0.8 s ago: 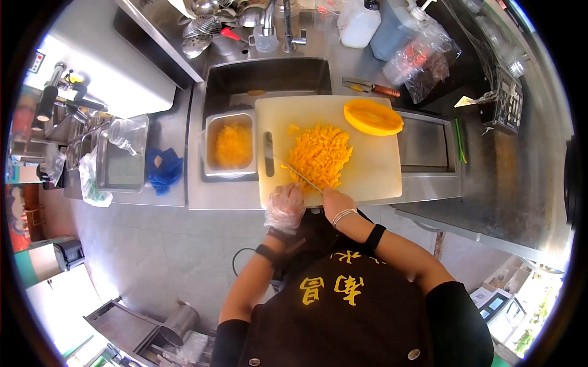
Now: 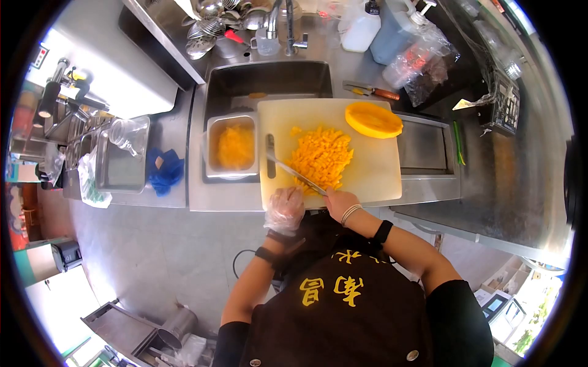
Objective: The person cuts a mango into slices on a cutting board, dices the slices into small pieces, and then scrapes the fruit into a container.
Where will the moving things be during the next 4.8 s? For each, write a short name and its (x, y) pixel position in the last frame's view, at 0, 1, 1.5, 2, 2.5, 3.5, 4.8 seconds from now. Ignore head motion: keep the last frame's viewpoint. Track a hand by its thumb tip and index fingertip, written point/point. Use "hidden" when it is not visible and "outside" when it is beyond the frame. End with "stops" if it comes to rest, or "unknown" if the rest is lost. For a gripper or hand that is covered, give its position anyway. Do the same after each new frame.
long kitchen knife with black handle: (307, 181) (309, 193) (354, 141) (345, 146) (342, 152) (380, 165) (371, 162)
pile of diced mango: (321, 159) (320, 160) (320, 160) (322, 162) (327, 168) (326, 168) (331, 175)
left hand: (297, 198)/(299, 191) (296, 206)/(297, 200) (305, 188)/(297, 171) (321, 157)/(301, 125) (325, 166)/(312, 138) (327, 173)/(312, 142) (280, 182)/(273, 186)
right hand: (325, 195)/(331, 193) (324, 202)/(329, 198) (371, 164)/(376, 162) (362, 161)/(362, 156) (371, 167)/(372, 159) (409, 180)/(415, 167) (391, 178)/(398, 171)

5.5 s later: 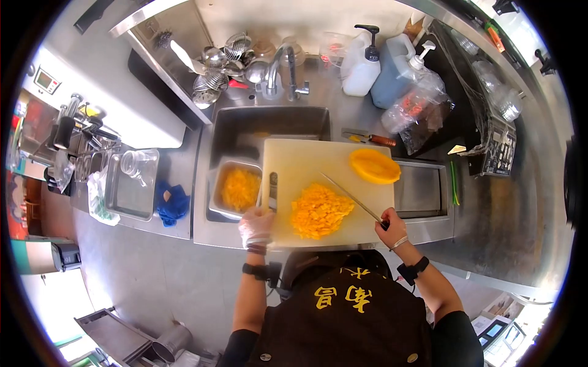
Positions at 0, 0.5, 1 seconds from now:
long kitchen knife with black handle: (359, 204) (346, 208) (343, 213)
white plastic cutting board: (329, 194) (310, 191) (310, 192)
pile of diced mango: (321, 211) (296, 208) (294, 207)
peeled mango half: (375, 166) (353, 166) (353, 165)
left hand: (266, 212)/(262, 213) (247, 207)/(239, 205) (282, 230)/(254, 205)
right hand: (378, 221)/(385, 214) (365, 225)/(373, 218) (356, 236)/(359, 230)

